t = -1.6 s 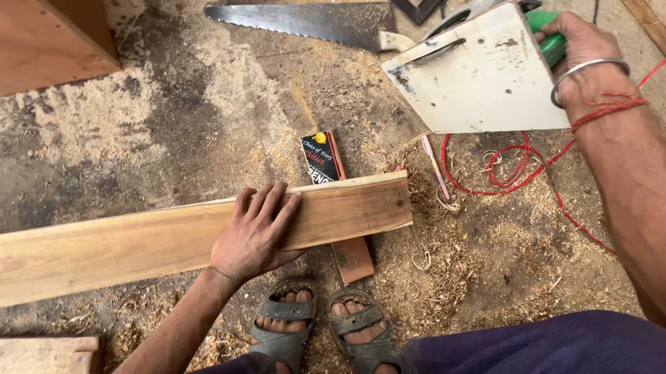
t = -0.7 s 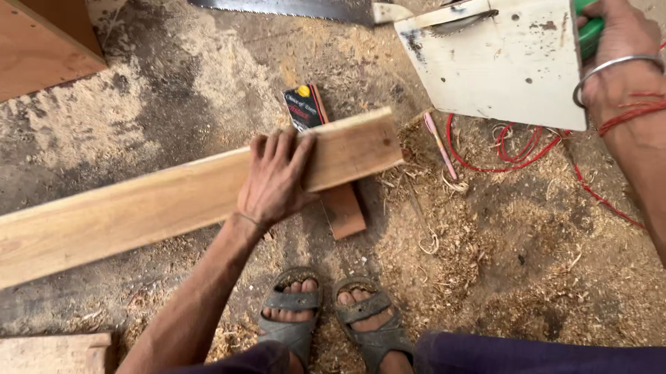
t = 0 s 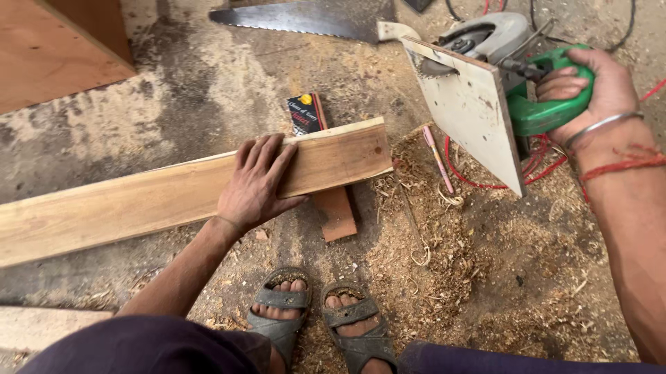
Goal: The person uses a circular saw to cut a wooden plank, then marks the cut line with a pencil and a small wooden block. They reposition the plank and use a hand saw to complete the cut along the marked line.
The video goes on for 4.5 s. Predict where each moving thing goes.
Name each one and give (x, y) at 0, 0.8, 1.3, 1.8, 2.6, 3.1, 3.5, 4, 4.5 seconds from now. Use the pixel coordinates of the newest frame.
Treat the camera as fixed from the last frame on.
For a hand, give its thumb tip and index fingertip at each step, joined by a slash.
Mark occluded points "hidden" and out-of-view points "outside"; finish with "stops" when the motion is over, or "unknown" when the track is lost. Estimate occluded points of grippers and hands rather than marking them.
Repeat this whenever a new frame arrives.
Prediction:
green circular saw with white base plate: (494, 91) (482, 97) (466, 108) (484, 92) (483, 99) (481, 116) (486, 158) (484, 205) (463, 201)
L-shaped wooden try square: (52, 328) (52, 328) (50, 332) (12, 308) (355, 132) (351, 130) (346, 127) (347, 136) (346, 150)
left hand: (308, 204)/(292, 142) (281, 220)/(268, 192) (131, 334)/(66, 342) (152, 263)/(97, 246) (340, 213)/(338, 162) (337, 215)/(330, 136) (345, 209)/(338, 134) (351, 207)/(344, 130) (360, 205)/(349, 125)
right hand: (567, 33)/(568, 56) (535, 21)/(495, 41) (474, 19)/(448, 43) (543, 19)/(509, 46) (554, 54)/(522, 64) (558, 83)/(536, 85) (541, 101)/(528, 120) (512, 217)/(509, 207) (487, 213)/(487, 203)

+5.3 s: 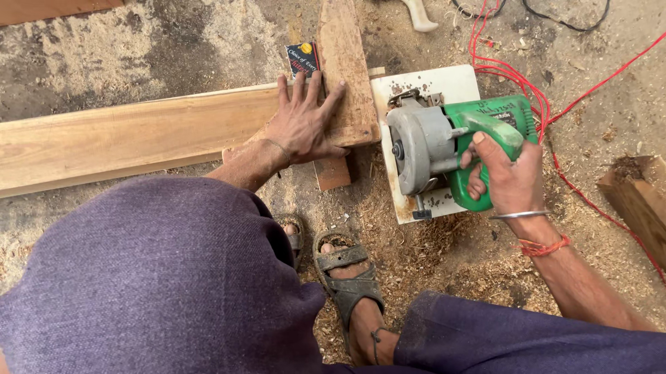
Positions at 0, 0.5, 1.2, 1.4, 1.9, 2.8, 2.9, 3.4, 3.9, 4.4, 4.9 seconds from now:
green circular saw with white base plate: (453, 145) (451, 140) (458, 148) (452, 146) (451, 144) (446, 130) (446, 129) (445, 120) (442, 111) (440, 105) (439, 96)
right hand: (478, 134)/(470, 149) (477, 131)/(471, 144) (492, 140)/(484, 152) (481, 142)/(474, 155) (477, 143)/(475, 159) (475, 124)/(474, 145) (474, 122)/(472, 143) (470, 111)/(469, 131) (468, 102)/(468, 121) (467, 93)/(467, 115) (465, 84)/(465, 105)

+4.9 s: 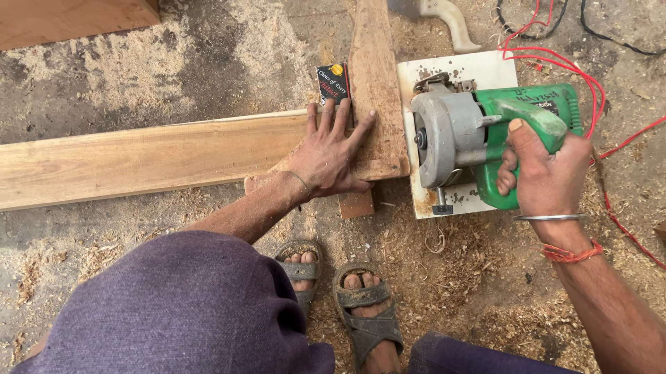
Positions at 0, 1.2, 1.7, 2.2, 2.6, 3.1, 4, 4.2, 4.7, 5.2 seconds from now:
green circular saw with white base plate: (481, 133) (476, 115) (477, 106) (472, 70) (513, 85) (617, 99) (639, 213) (624, 242) (601, 244) (601, 244)
L-shaped wooden try square: (377, 106) (376, 101) (377, 97) (377, 89) (370, 97) (375, 96) (402, 94) stops
right hand: (513, 123)/(511, 145) (509, 101)/(509, 123) (507, 90)/(505, 114) (501, 40)/(497, 63) (575, 46)/(561, 70) outside (658, 263)/(653, 261) (600, 266)/(587, 254) (504, 254)/(493, 254) (456, 116)/(450, 112)

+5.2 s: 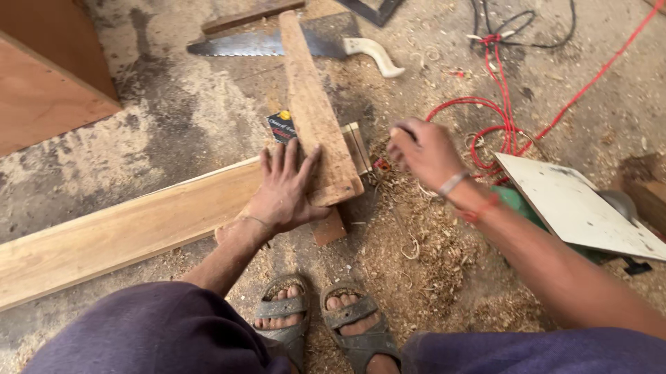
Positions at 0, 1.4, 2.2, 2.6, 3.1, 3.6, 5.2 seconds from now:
long wooden plank: (179, 215) (151, 227) (177, 234) (180, 241) (164, 234) (158, 237) (27, 268)
L-shaped wooden try square: (318, 130) (181, 344) stops
left hand: (332, 218)/(317, 144) (204, 328)/(148, 308) (224, 278)/(198, 202) (233, 283)/(199, 212) (226, 253)/(194, 193) (238, 247)/(205, 183) (213, 201)/(207, 212)
right hand: (393, 132)/(389, 130) (355, 138)/(355, 115) (367, 174)/(366, 159) (373, 185)/(380, 160) (359, 146)/(362, 128) (389, 192)/(395, 170) unknown

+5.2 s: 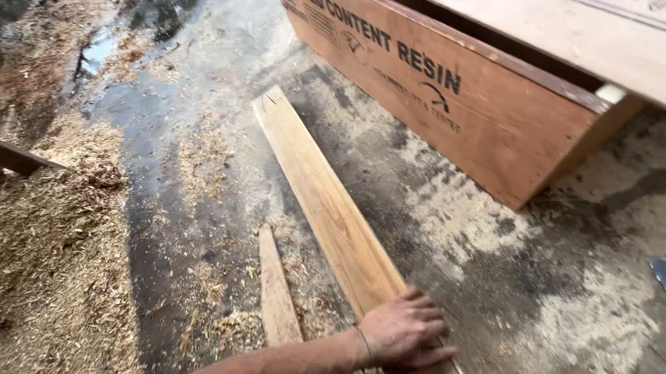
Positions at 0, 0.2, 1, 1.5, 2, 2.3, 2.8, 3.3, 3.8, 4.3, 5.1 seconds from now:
long wooden plank: (338, 229) (363, 278) outside stops
left hand: (450, 356)/(433, 340) (422, 342)/(436, 326) outside outside outside outside outside outside outside outside outside

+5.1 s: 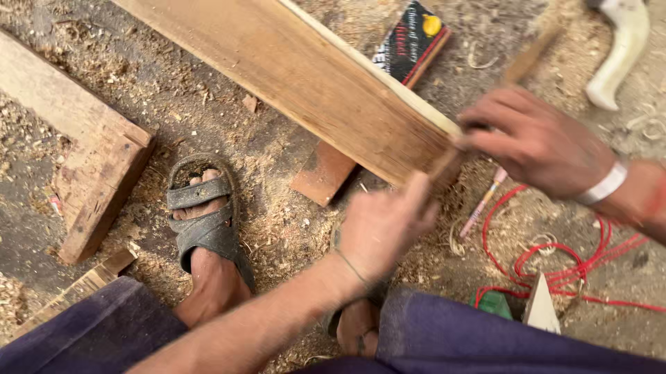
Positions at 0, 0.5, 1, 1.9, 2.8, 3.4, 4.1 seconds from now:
narrow dark wooden stick with block: (473, 127) (461, 121) (445, 103) (431, 119) (408, 204) (398, 199) (402, 195)
left hand: (427, 198)/(408, 188) (418, 185)/(395, 173) (400, 181)/(380, 166) (359, 89)/(340, 67) (363, 150)/(359, 136) (342, 149)/(346, 131) (336, 171)/(337, 144)
right hand: (481, 143)/(459, 134) (463, 136)/(441, 123) (449, 121)/(423, 111) (475, 162)/(468, 143) (439, 242)/(435, 224) (433, 245)/(427, 213) (450, 235)/(442, 202)

